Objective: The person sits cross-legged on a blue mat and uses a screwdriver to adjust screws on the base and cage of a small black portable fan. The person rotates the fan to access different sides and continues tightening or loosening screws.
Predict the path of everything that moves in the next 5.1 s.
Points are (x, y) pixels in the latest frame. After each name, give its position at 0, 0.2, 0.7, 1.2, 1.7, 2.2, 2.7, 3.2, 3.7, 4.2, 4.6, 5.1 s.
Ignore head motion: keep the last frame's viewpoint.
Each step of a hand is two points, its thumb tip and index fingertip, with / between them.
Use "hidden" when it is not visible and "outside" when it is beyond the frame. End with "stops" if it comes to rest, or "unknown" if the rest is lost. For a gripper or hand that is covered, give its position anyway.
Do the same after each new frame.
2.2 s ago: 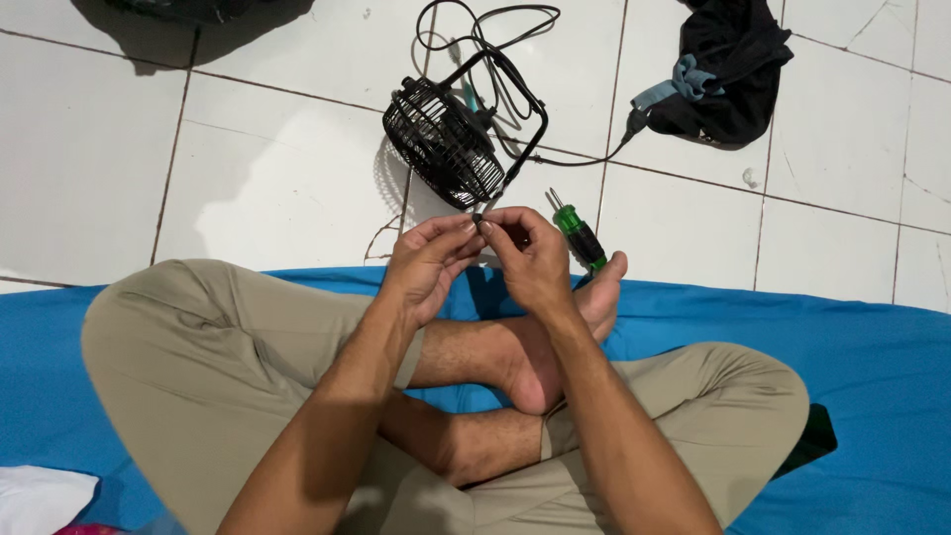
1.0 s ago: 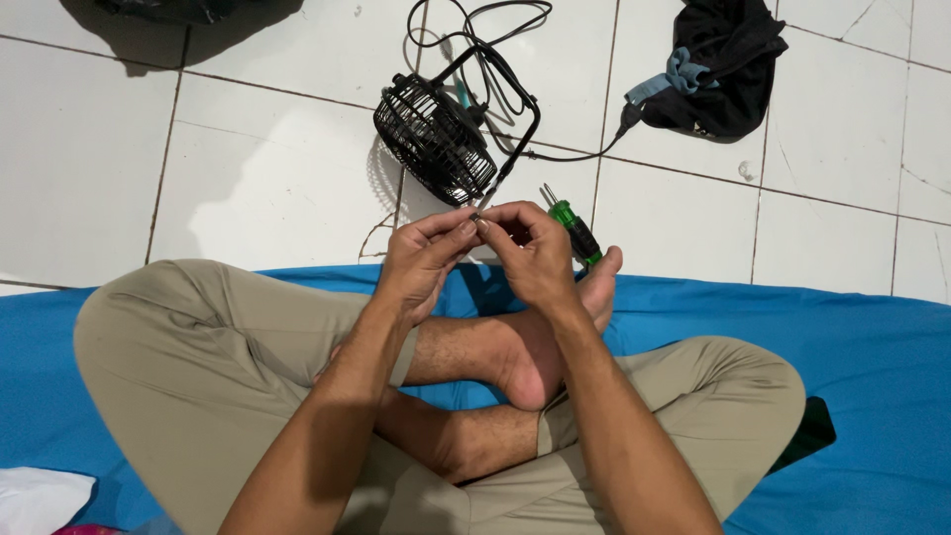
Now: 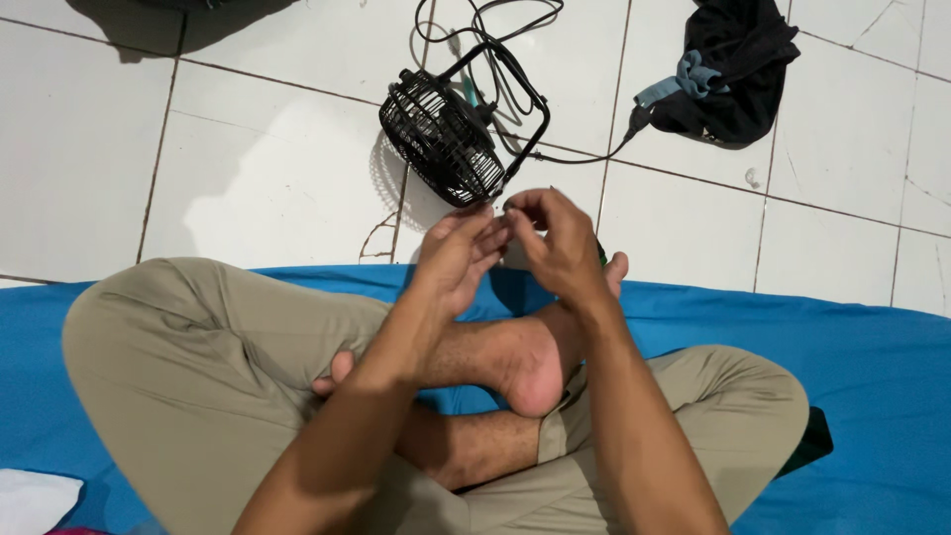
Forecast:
small black portable fan: (452, 132) (452, 132) (434, 128) (440, 122) (441, 119) (438, 118) (441, 123) (439, 132) (434, 134) (434, 141) stops
small metal screw: (505, 210) (515, 180) (478, 193) (471, 192) (472, 188) (468, 185) (474, 187) (476, 192) (473, 195) (477, 195) (478, 203) (474, 205)
left hand: (487, 212)/(486, 210) (489, 211)/(490, 209) (471, 209)/(460, 204) (446, 204)/(451, 206) (452, 206)/(453, 202) (450, 204)/(449, 204) (455, 204)/(449, 203) (454, 215)/(457, 207) (455, 217)/(447, 212) (457, 209)/(457, 212) (464, 217)/(458, 216) (461, 217)/(459, 211)
right hand: (512, 211)/(514, 202) (522, 186)/(527, 175) (488, 196)/(493, 183) (480, 199)/(483, 183) (480, 197)/(483, 181) (478, 195)/(479, 182) (482, 193)/(485, 180) (485, 197)/(486, 187) (481, 199)/(479, 187) (485, 197)/(484, 192) (483, 205)/(485, 208) (480, 206)/(479, 209)

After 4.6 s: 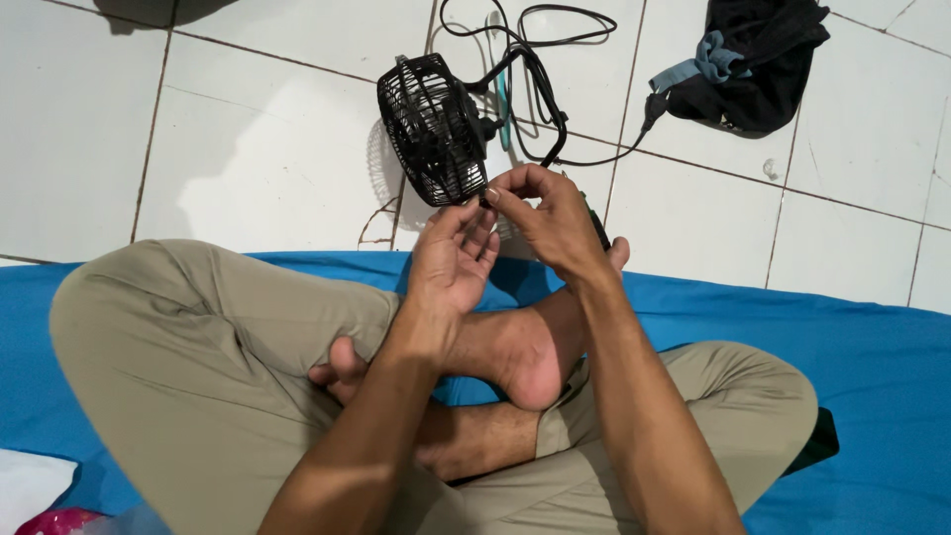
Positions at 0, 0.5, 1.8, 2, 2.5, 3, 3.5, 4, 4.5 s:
small black portable fan: (449, 128) (446, 126) (447, 114) (446, 110) (447, 114) (452, 115) (455, 117) (458, 116) (463, 114)
left hand: (469, 204)/(462, 202) (466, 204)/(464, 197) (459, 185)/(461, 182) (461, 183)/(462, 184) stops
right hand: (490, 192)/(491, 196) (487, 193)/(485, 197) (492, 225)/(498, 220) (505, 199)/(517, 195) (476, 198)/(502, 192) (478, 197)/(504, 187) (476, 203)/(498, 189) (490, 199)/(492, 179) (478, 203)/(485, 177)

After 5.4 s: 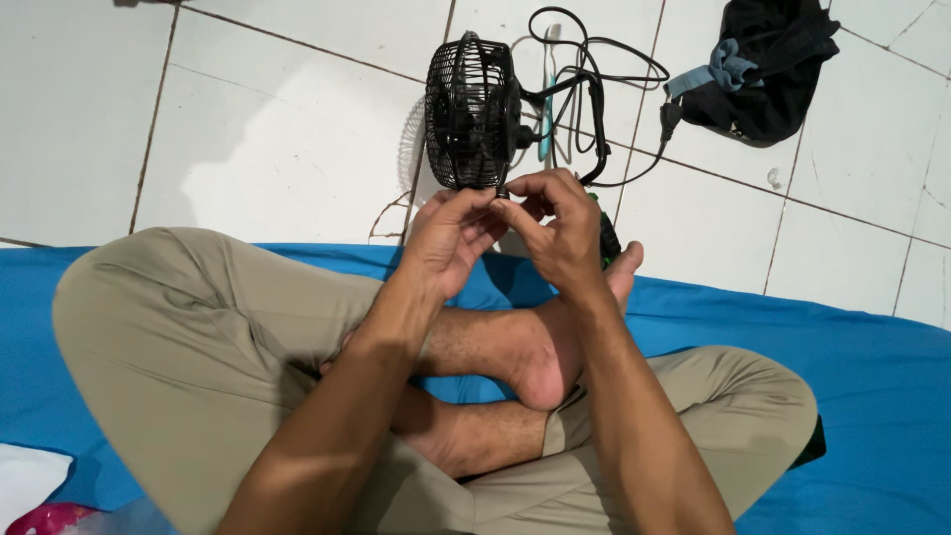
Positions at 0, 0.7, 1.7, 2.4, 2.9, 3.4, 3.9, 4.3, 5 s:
small black portable fan: (486, 117) (500, 115) (500, 114) (502, 112) (513, 108) (505, 127) (499, 125) (499, 124) (491, 122)
left hand: (483, 192)/(472, 191) (429, 146)/(472, 176) (433, 155)/(477, 155) (433, 149)/(473, 155) (439, 141)/(480, 147) (451, 127)/(499, 149) (445, 132)/(492, 142) stops

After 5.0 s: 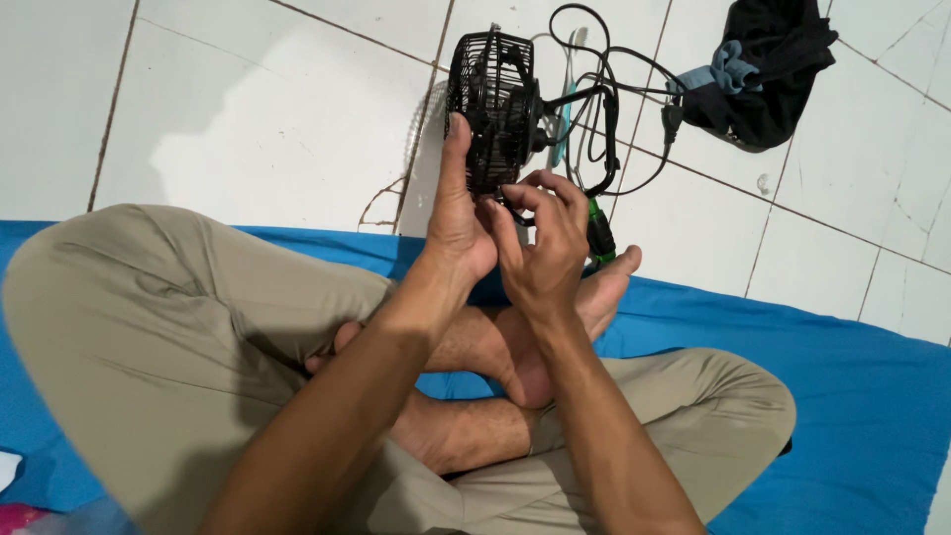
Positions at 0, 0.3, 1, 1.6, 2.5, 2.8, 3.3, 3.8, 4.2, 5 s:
small black portable fan: (504, 114) (508, 117) (496, 116) (503, 114) (499, 112) (493, 107) (489, 106) (488, 111) (482, 123) (435, 224)
left hand: (451, 124)/(496, 133) (460, 136)/(504, 136) (440, 137)/(499, 138) (446, 133)/(502, 138) (454, 140)/(493, 134) (452, 142)/(493, 134) (449, 141)/(495, 133) (455, 143)/(494, 168) (436, 108)/(395, 116) (432, 293)/(400, 267)
right hand: (498, 207)/(511, 193) (496, 207)/(516, 192) (485, 210)/(502, 193) (484, 211)/(501, 195) (501, 202)/(522, 190) (501, 199)/(521, 200) (509, 196)/(520, 197) (541, 177)/(518, 190) (537, 181)/(521, 183) (507, 183)/(494, 197)

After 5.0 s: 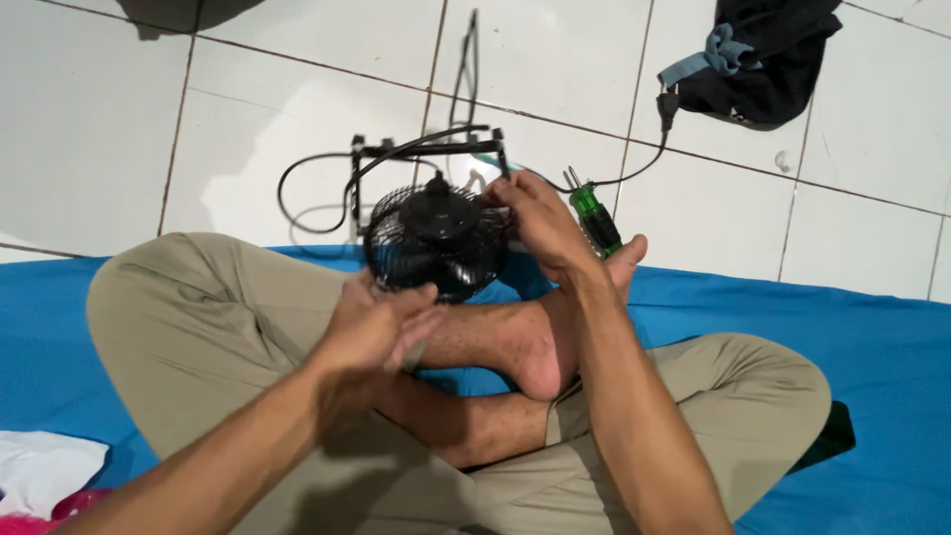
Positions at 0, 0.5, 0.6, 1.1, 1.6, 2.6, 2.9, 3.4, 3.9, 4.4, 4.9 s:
small black portable fan: (435, 226) (424, 231) (418, 224) (409, 214) (425, 224) (458, 189) (463, 188) (464, 195) (459, 203) (453, 192) (446, 194)
left hand: (429, 285)/(407, 266) (461, 210)/(483, 190) (476, 207)/(494, 189) (456, 191)/(495, 164) (479, 210)/(508, 196) (491, 136)/(500, 104) (495, 136)/(498, 107) (496, 135)/(506, 116) (496, 140)/(510, 120) (474, 130)/(476, 98) (467, 129)/(470, 102)
right hand: (501, 184)/(491, 198) (485, 185)/(489, 207) (491, 187)/(484, 205) (492, 217)/(493, 195) (403, 300)/(485, 218) (454, 255)/(540, 158) (456, 260)/(537, 158) (548, 188)/(545, 165) (583, 193)/(599, 162) (458, 221)/(527, 142) (446, 234)/(513, 139)

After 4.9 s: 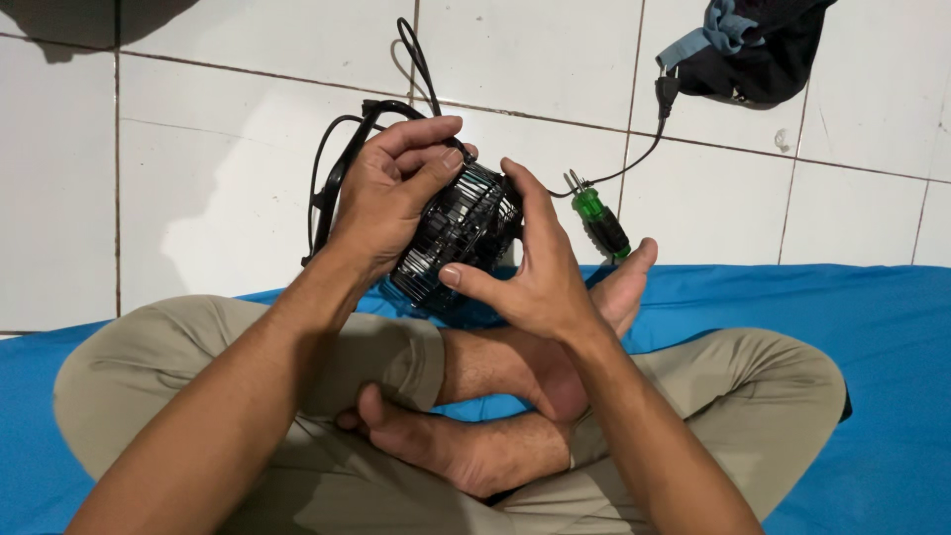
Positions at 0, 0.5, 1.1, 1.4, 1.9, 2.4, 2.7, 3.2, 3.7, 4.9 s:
small black portable fan: (443, 230) (448, 224) (444, 216) (444, 209) (437, 215) (434, 220) (439, 218) (429, 222) (427, 233) (386, 184)
left hand: (458, 158)/(457, 124) (455, 163)/(463, 128) (459, 162)/(463, 120) (456, 161)/(457, 113) (466, 184)/(462, 128) (469, 179)/(437, 147) (472, 175)/(443, 135) (445, 168)/(460, 127) (445, 146)/(453, 122) (324, 187)/(348, 165)
right hand: (448, 278)/(509, 163) (459, 274)/(512, 156) (463, 270)/(512, 152) (467, 268)/(508, 141) (497, 183)/(498, 129) (470, 161)/(465, 139) (480, 152)/(481, 148) (472, 142)/(474, 145) (473, 147)/(469, 144) (384, 248)/(402, 100)

